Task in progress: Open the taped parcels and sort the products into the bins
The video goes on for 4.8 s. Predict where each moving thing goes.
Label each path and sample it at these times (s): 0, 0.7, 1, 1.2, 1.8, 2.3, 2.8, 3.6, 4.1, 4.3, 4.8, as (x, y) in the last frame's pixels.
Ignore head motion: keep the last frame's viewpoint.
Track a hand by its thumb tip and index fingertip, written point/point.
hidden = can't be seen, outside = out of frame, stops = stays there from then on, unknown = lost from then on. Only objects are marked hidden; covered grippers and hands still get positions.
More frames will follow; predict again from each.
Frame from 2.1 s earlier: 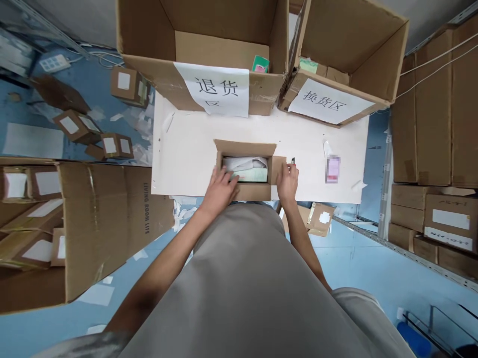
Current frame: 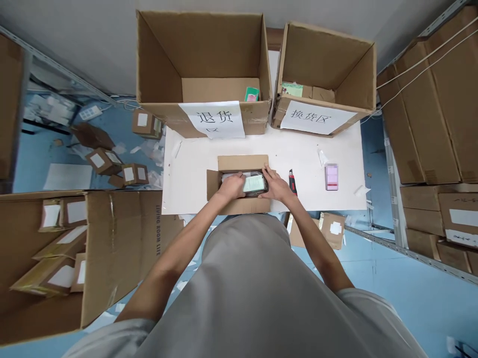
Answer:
green product box: (253, 183) (240, 170) (237, 166) (236, 163) (231, 172) (220, 174) (227, 167) (229, 167) (226, 159) (229, 157) (237, 156)
left hand: (241, 192)/(244, 182) (233, 186)/(234, 172) (226, 180)/(231, 167) (228, 177)/(230, 165) (197, 155)/(218, 152) (214, 145)/(223, 142) (219, 142)/(221, 138) (211, 143)/(219, 139) (215, 135)/(213, 132) (214, 132)/(215, 130) (190, 125)/(209, 134)
right hand: (259, 197)/(260, 168) (249, 154)/(249, 140) (245, 148)/(245, 135) (248, 145)/(252, 129) (251, 178)/(251, 159) (224, 192)/(230, 180) (230, 194)/(244, 164) (247, 187)/(241, 187) (233, 189)/(251, 159) (231, 185)/(244, 160) (244, 176)/(251, 161)

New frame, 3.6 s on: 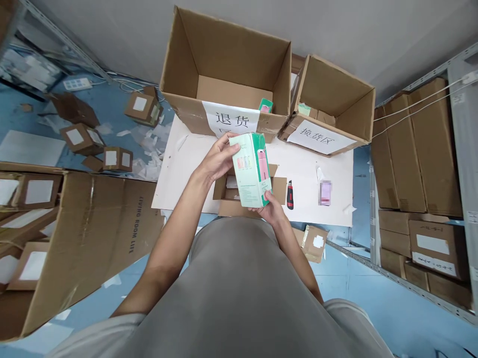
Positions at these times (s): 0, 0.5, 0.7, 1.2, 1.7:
green product box: (251, 170) (247, 162) (250, 161) (256, 161) (263, 159)
left hand: (241, 145)/(242, 142) (242, 138)/(237, 135) (242, 136)/(238, 133) (223, 125)/(232, 136) (242, 144)/(247, 132)
right hand: (263, 191)/(251, 191) (248, 191)/(265, 166) (244, 187)/(258, 166) (260, 180)/(263, 167) (273, 177)/(262, 178)

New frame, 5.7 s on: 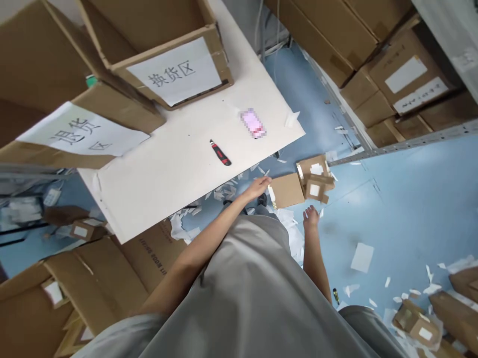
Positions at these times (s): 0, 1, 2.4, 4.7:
yellow-taped parcel with white label: (107, 322) (107, 322) (107, 322) (74, 334)
right hand: (311, 203)/(309, 204) (148, 214)/(160, 205) (73, 311)/(73, 310) (52, 326)/(72, 304)

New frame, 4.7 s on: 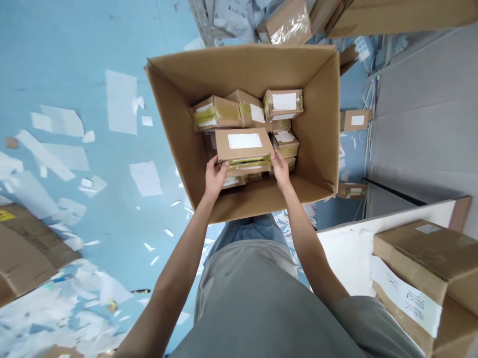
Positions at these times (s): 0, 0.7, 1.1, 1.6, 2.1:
yellow-taped parcel with white label: (244, 150) (270, 198) (302, 223) (357, 251) (352, 263)
left hand: (227, 163)/(220, 156) (242, 206)/(233, 195) (267, 233)/(257, 215) (323, 248)/(311, 243) (339, 266)/(331, 262)
right hand: (270, 151)/(273, 147) (313, 207)/(316, 179) (344, 224)/(347, 196) (402, 252)/(392, 227) (373, 250)/(366, 239)

